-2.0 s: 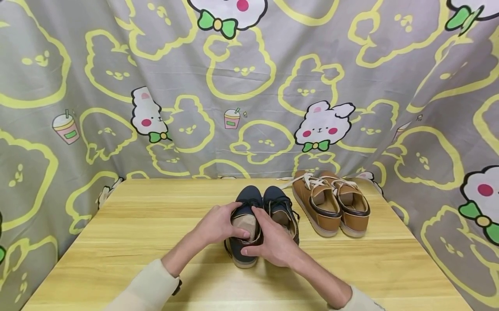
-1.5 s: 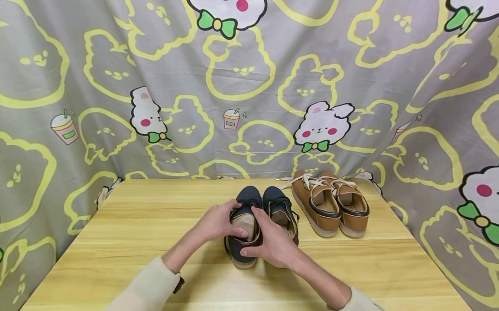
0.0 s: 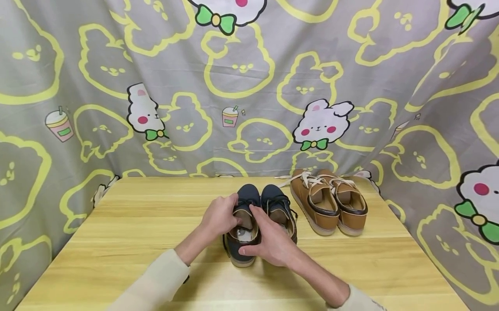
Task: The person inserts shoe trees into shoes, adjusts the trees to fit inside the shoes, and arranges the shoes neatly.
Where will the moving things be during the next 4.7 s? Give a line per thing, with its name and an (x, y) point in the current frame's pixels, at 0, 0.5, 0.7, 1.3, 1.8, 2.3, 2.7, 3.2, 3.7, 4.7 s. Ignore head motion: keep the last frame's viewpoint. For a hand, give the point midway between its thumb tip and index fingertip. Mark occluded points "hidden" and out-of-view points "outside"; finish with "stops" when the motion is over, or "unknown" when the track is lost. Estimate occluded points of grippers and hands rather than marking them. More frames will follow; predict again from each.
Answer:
left hand: (239, 217) (238, 216) (238, 217) (241, 206) (242, 212) (241, 209) (239, 208) (239, 207) (238, 209) (236, 196)

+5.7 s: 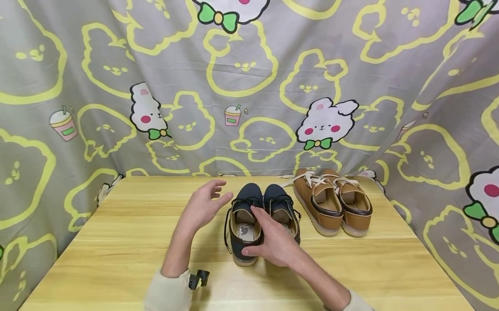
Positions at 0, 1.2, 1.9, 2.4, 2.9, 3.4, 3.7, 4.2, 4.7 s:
navy blue shoe: (246, 225) (247, 224) (248, 225) (248, 225) (249, 225) (258, 218) (262, 211) (262, 203) (263, 203)
navy blue shoe: (283, 218) (283, 218) (283, 218) (282, 224) (282, 224) (286, 217) (288, 209) (287, 202) (287, 203)
left hand: (229, 189) (230, 199) (236, 213) (237, 219) (239, 225) (248, 215) (251, 208) (255, 200) (257, 203)
right hand: (247, 228) (248, 227) (288, 199) (292, 220) (296, 229) (300, 214) (302, 204) (301, 198) (298, 201)

